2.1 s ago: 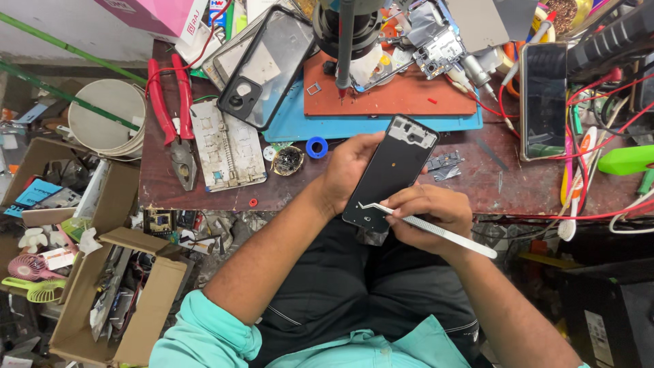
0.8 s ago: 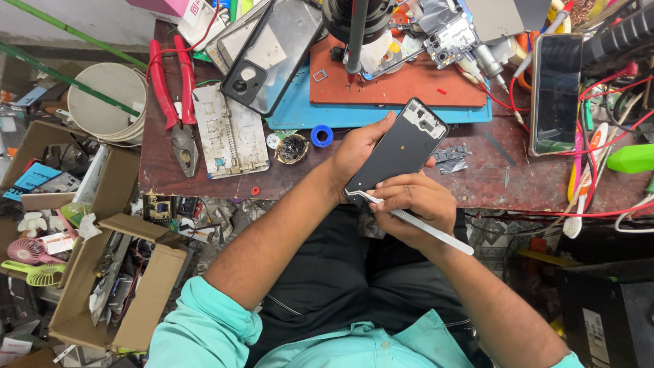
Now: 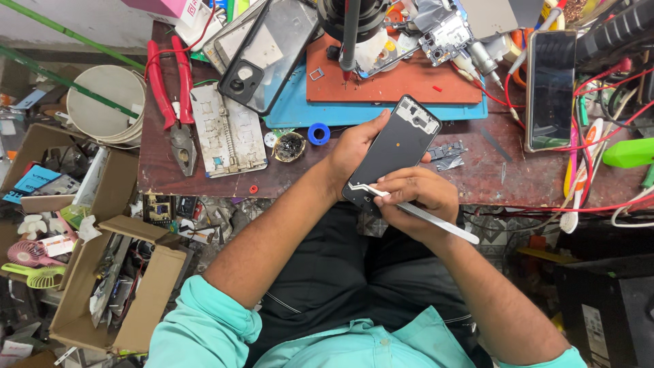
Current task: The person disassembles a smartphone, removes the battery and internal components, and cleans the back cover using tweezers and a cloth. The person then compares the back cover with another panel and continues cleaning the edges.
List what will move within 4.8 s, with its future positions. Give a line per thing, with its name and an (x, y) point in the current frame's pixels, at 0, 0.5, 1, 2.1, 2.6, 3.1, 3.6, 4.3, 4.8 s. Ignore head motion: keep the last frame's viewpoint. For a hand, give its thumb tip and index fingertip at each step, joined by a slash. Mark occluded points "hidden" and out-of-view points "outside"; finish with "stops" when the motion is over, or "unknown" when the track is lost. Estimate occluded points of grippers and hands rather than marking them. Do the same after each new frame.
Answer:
black phone frame panel: (393, 149) (393, 150) (393, 148) (387, 157) (388, 163) (390, 165) (389, 157) (388, 156) (382, 150)
curved metal tweezers: (415, 210) (411, 213) (414, 208) (423, 194) (437, 185) (451, 165) (463, 162) (454, 182) (448, 203)
left hand: (385, 112)/(424, 133) (386, 110)/(423, 135) (384, 110)/(424, 133) (374, 114)/(412, 130) (376, 122)/(414, 141) (378, 124)/(417, 147) (366, 114)/(413, 129) (363, 118)/(407, 135) (354, 116)/(397, 124)
right hand: (376, 199)/(389, 201) (373, 203)/(388, 206) (376, 195)/(388, 196) (393, 165)/(405, 168) (406, 156)/(420, 160) (423, 139)/(432, 140) (439, 130)/(447, 133) (427, 153)/(436, 161) (420, 172)/(427, 180)

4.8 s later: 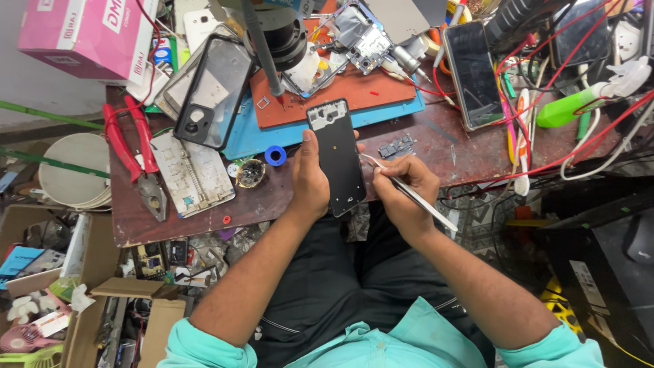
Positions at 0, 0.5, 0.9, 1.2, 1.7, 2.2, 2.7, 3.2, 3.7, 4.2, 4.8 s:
black phone frame panel: (337, 157) (334, 154) (334, 154) (334, 153) (335, 152) (335, 149) (343, 152) (348, 159) (346, 157) (321, 142) (326, 142)
curved metal tweezers: (410, 193) (424, 214) (423, 215) (420, 220) (420, 218) (406, 217) (401, 176) (405, 147) (418, 161) (430, 202) (418, 201)
left hand: (303, 133)/(347, 132) (301, 132)/(346, 130) (300, 136)/(345, 130) (301, 137)/(345, 130) (303, 137)/(345, 130) (303, 131)/(347, 129) (313, 131)/(354, 133) (318, 128)/(367, 135) (312, 128)/(358, 129) (300, 153)/(299, 103) (316, 160)/(300, 107)
right hand: (379, 171)/(386, 176) (390, 198)/(398, 199) (389, 202)/(398, 205) (386, 204)/(396, 210) (389, 204)/(396, 208) (380, 197)/(388, 202) (373, 157)/(378, 156) (375, 128)/(385, 129) (385, 137)/(397, 136) (388, 195)/(396, 191) (375, 196)/(386, 195)

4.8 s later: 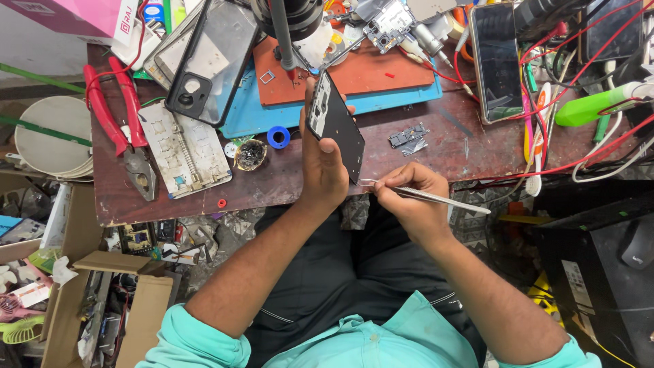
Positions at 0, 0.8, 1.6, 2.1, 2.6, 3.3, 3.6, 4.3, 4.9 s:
curved metal tweezers: (425, 195) (427, 198) (415, 209) (418, 209) (446, 190) (460, 177) (468, 177) (435, 198) (483, 164)
left hand: (325, 146)/(309, 85) (321, 141)/(302, 87) (319, 138)/(299, 87) (317, 137)/(298, 86) (286, 109)/(345, 97) (285, 104)/(364, 104) (287, 101)/(367, 106) (289, 108)/(355, 99) (292, 115)/(351, 101)
right hand: (380, 187)/(392, 187) (380, 187)/(393, 189) (375, 186)/(389, 192) (377, 186)/(390, 191) (406, 166)/(417, 165) (427, 160)/(429, 148) (427, 155)/(434, 147) (387, 189)/(391, 181) (432, 151)/(437, 137)

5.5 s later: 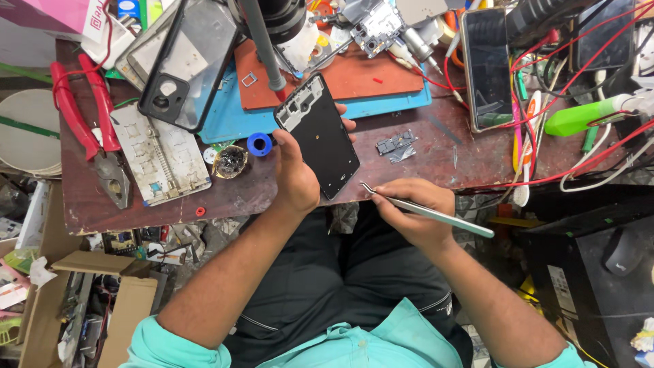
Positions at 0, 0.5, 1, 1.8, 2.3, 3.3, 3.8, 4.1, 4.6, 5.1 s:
curved metal tweezers: (427, 211) (404, 221) (401, 222) (401, 222) (407, 212) (390, 218) (453, 198) (442, 168) (425, 120) (425, 120)
left hand: (274, 133)/(334, 107) (276, 139)/(337, 110) (279, 138)/(343, 113) (282, 139)/(339, 110) (280, 138)/(339, 110) (270, 121)/(334, 109) (275, 122)/(342, 115) (274, 123)/(347, 114) (264, 121)/(339, 112) (262, 123)/(335, 110)
right hand: (378, 197)/(383, 189) (360, 205)/(363, 199) (358, 207)/(360, 201) (365, 198)/(366, 190) (371, 189)/(373, 181) (365, 182)/(367, 175) (411, 163)/(412, 159) (444, 148)/(451, 154) (367, 247)/(383, 237) (359, 318)/(348, 306)

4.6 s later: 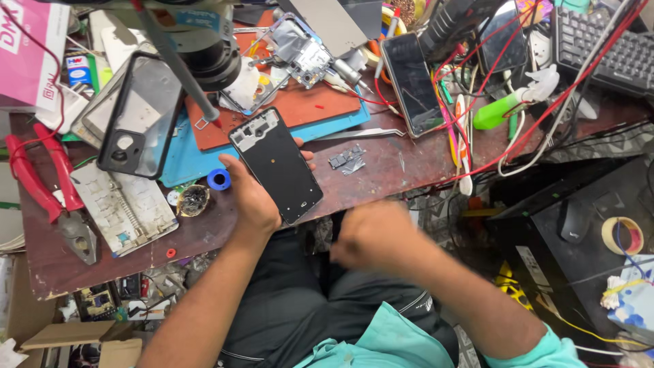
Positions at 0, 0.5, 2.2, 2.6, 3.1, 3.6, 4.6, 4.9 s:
black phone frame panel: (276, 166) (275, 164) (309, 181) (310, 220) (302, 217) (310, 232) (310, 232) (313, 242)
white and orange toothbrush: (463, 145) (463, 145) hidden (387, 185) (401, 177) (395, 183) (399, 179) (414, 186)
left hand: (219, 157)/(290, 139) (217, 160)/(286, 138) (276, 141)/(321, 141) (309, 167)/(339, 173) (300, 167)/(325, 145) (313, 177)/(335, 153) (287, 178)/(327, 146) (294, 194)/(331, 158)
right hand: (340, 258)/(353, 247) (348, 331)/(335, 321) unknown

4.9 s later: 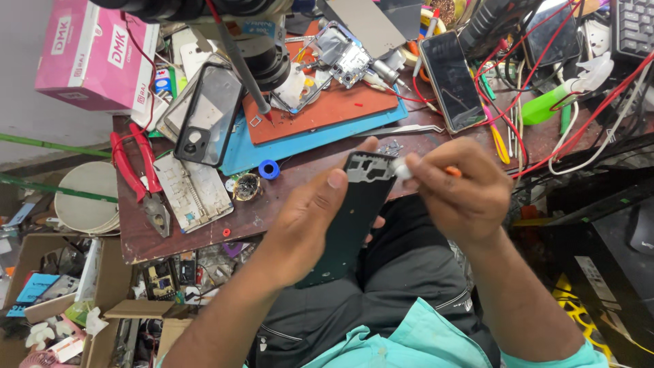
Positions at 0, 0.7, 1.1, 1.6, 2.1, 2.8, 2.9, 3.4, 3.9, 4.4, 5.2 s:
black phone frame panel: (347, 219) (346, 205) (287, 196) (300, 206) (342, 210) (329, 198) (340, 203) (292, 188) (296, 190) (358, 207) (344, 205)
white and orange toothbrush: (446, 172) (402, 200) (388, 217) (384, 228) (374, 176) (365, 169) (365, 164) (423, 176) (410, 221) (410, 211) (415, 218)
left hand: (332, 172)/(366, 146) (310, 198)/(331, 137) (234, 235)/(238, 147) (249, 237)/(257, 149) (293, 215)/(309, 147) (273, 199)/(295, 136) (283, 204)/(302, 139) (212, 187)/(246, 122) (212, 193)/(242, 119) (314, 226)/(341, 156) (289, 194)/(322, 144)
right hand: (402, 184)/(399, 170) (379, 196)/(384, 176) (366, 211)/(371, 192) (369, 219)/(365, 205) (361, 168)/(369, 148) (359, 164)/(364, 148) (359, 150)/(365, 133) (413, 183)/(398, 162) (368, 213)/(370, 226) (391, 189)/(391, 219) (385, 196)/(381, 203)

